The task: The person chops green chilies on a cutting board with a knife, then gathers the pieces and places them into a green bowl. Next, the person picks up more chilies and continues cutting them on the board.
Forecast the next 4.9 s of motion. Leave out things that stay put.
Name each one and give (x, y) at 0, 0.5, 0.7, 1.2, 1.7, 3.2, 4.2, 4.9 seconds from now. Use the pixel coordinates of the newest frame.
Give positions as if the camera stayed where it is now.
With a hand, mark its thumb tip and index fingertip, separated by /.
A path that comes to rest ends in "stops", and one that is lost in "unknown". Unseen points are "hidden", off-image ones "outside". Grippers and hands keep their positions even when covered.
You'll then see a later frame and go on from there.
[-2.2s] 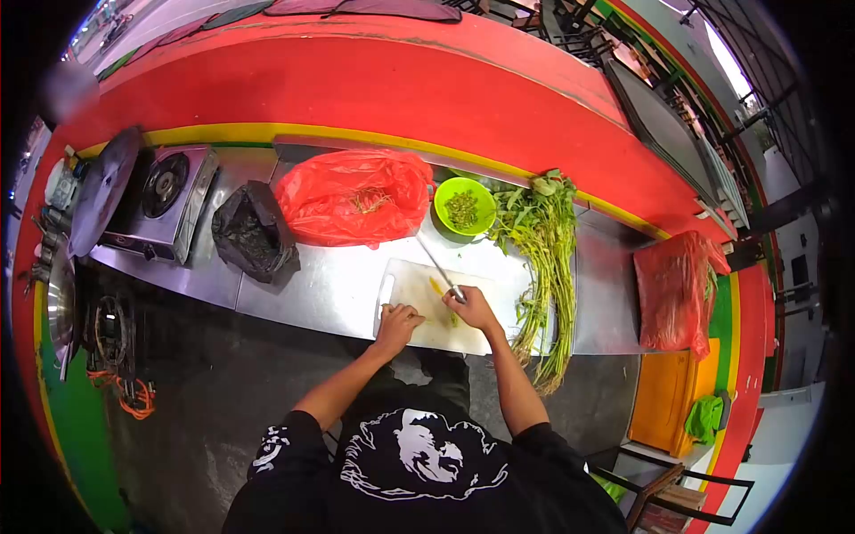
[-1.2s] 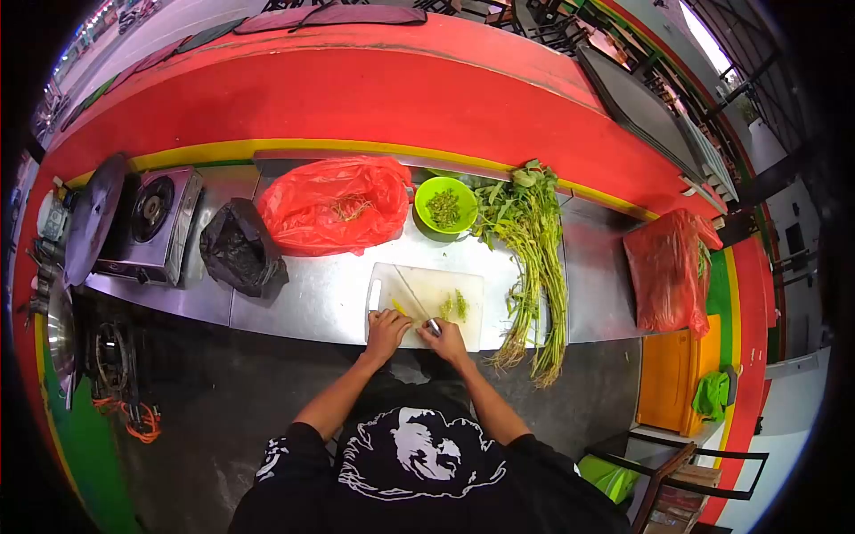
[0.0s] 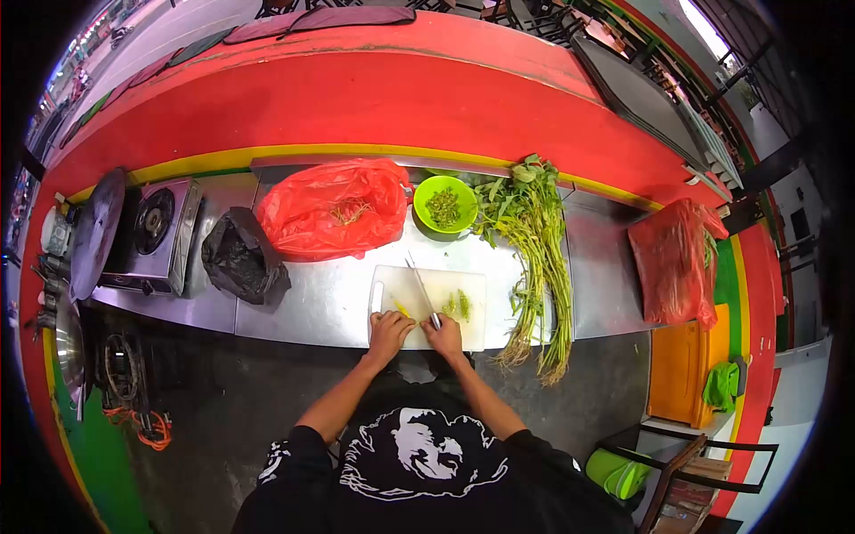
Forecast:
kitchen knife: (425, 294) (428, 296) (428, 295) (428, 295) (438, 293) (439, 334) (434, 329) (433, 316)
green chilies: hidden hidden hidden (379, 315) (417, 321) (416, 334) stops
left hand: (414, 323)/(412, 320) (416, 324)/(414, 320) (418, 324)/(416, 320) (415, 324)/(414, 322) (412, 326)/(419, 319) (423, 314)/(426, 310) stops
right hand: (421, 319)/(429, 319) (423, 320)/(429, 318) (424, 318)/(428, 318) (424, 319)/(429, 318) (428, 316)/(432, 317) (446, 363)/(447, 348) (442, 351)/(443, 337) (439, 343)/(440, 329)

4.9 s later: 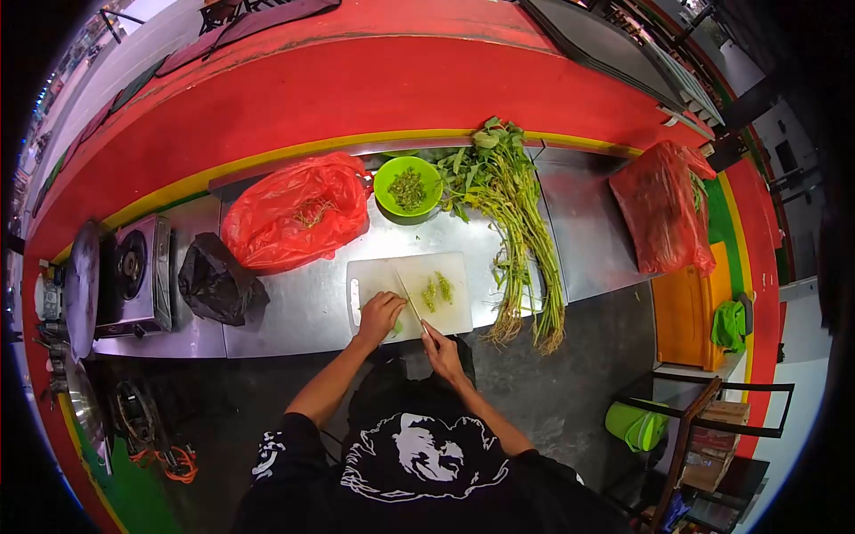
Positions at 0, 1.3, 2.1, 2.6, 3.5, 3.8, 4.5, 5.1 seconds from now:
right hand: (423, 331)/(423, 317) (416, 322)/(417, 308) (418, 329)/(419, 315) (414, 322)/(415, 309) (411, 316)/(413, 303) (411, 323)/(413, 309) (411, 319)/(412, 306) (407, 318)/(409, 303)

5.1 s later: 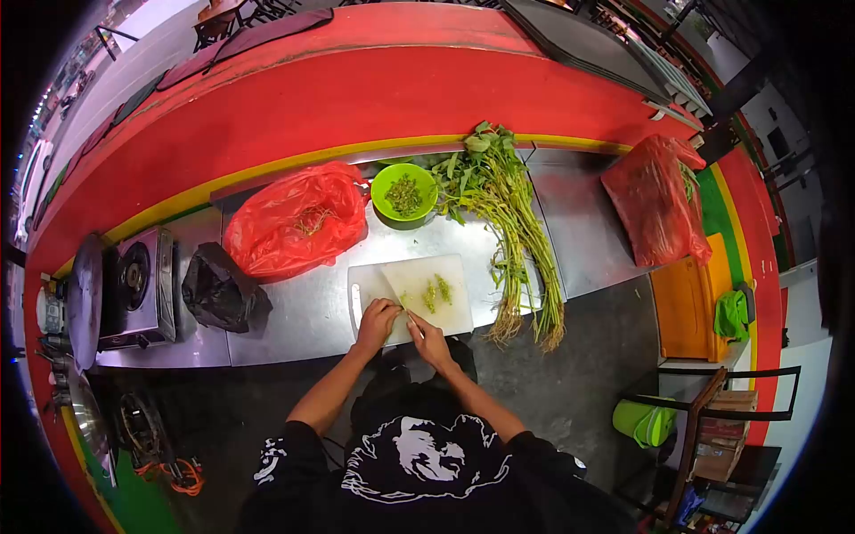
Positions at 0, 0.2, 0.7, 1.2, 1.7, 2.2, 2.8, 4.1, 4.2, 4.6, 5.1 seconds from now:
kitchen knife: (399, 302) (401, 299) (400, 302) (401, 306) (399, 305) (399, 304) (398, 304) (429, 302) (431, 299) (424, 314) (418, 319)
right hand: (408, 319)/(410, 304) (410, 320)/(411, 309) (411, 323)/(412, 312) (412, 327)/(412, 313) (411, 328)/(411, 315) (411, 329)/(412, 318) (410, 325)/(412, 315) (440, 324)/(440, 312) (441, 321)/(441, 310) (443, 334)/(440, 324) (437, 340)/(434, 329)

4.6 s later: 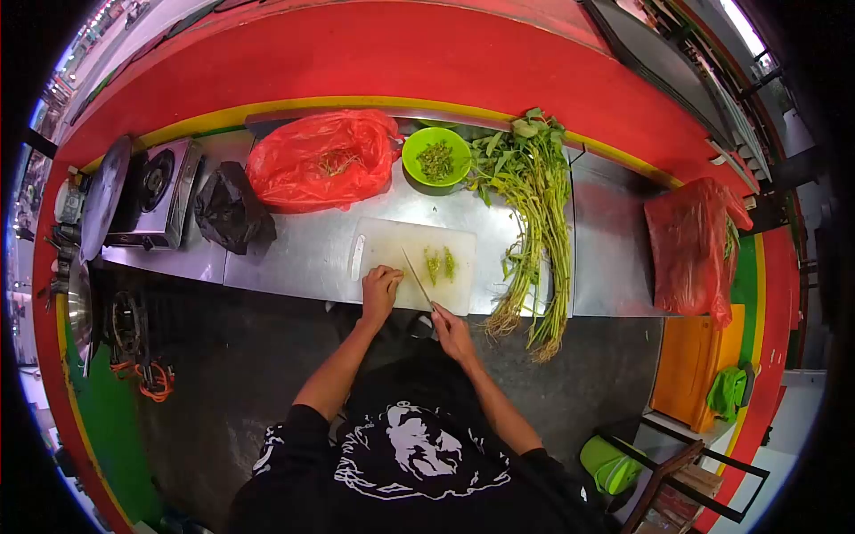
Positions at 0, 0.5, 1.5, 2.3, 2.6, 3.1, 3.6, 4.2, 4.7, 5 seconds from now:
kitchen knife: (421, 284) (414, 287) (404, 265) (402, 270) (399, 269) (400, 277) (400, 279) (422, 268) (415, 277) (411, 281)
green chilies: (398, 275) (400, 276) (395, 283) (393, 288) (395, 288) (395, 291) (394, 292) (395, 289) (398, 280) (399, 274)
right hand: (434, 310)/(435, 299) (425, 314)/(427, 302) (413, 290)/(416, 279) (412, 295)/(415, 284) (410, 295)/(413, 283) (409, 301)/(413, 288) (408, 300)/(411, 287) (427, 296)/(431, 285) (421, 303)/(424, 293) (418, 305)/(419, 295)

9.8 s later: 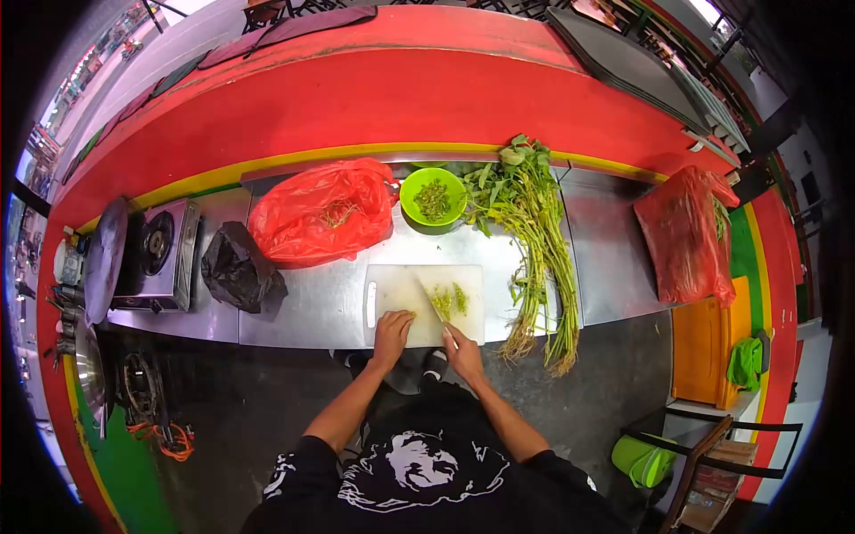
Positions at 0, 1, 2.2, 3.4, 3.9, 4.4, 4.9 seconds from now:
kitchen knife: (434, 310) (421, 316) stops
right hand: (444, 331)/(446, 320) (432, 337)/(433, 323) (428, 335)/(430, 323) stops

